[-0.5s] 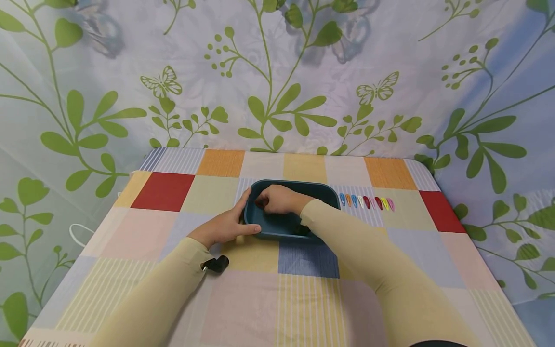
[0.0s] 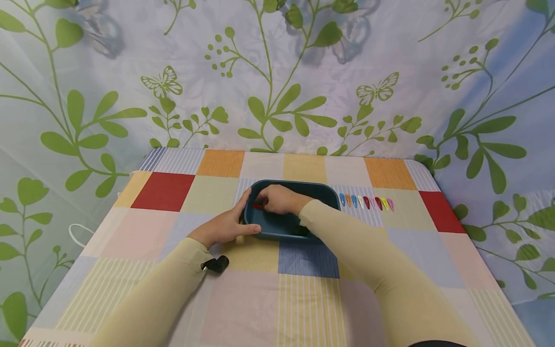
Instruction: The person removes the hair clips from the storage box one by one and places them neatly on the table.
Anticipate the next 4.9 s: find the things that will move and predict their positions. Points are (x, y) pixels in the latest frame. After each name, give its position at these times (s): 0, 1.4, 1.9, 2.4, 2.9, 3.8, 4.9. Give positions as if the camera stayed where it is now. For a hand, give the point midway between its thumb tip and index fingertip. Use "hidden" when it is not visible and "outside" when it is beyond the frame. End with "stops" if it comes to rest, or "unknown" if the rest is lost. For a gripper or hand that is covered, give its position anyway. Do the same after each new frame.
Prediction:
red hair clip: (259, 204) (292, 177) (319, 174) (340, 172) (357, 173) (392, 187) (398, 202)
right hand: (264, 206) (295, 179) (323, 174) (345, 173) (362, 174) (398, 189) (404, 205)

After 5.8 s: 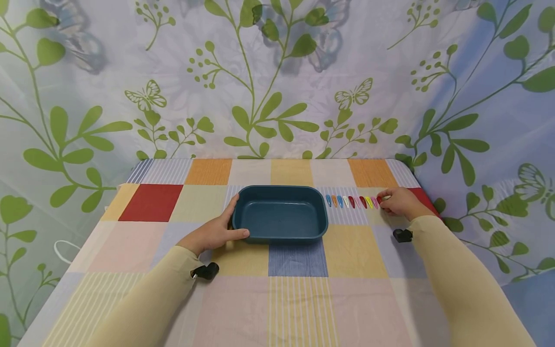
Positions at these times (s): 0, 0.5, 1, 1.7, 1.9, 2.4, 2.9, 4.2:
right hand: (384, 203) (385, 202) (385, 202) (385, 202) (385, 202) (385, 202) (385, 202) (358, 186)

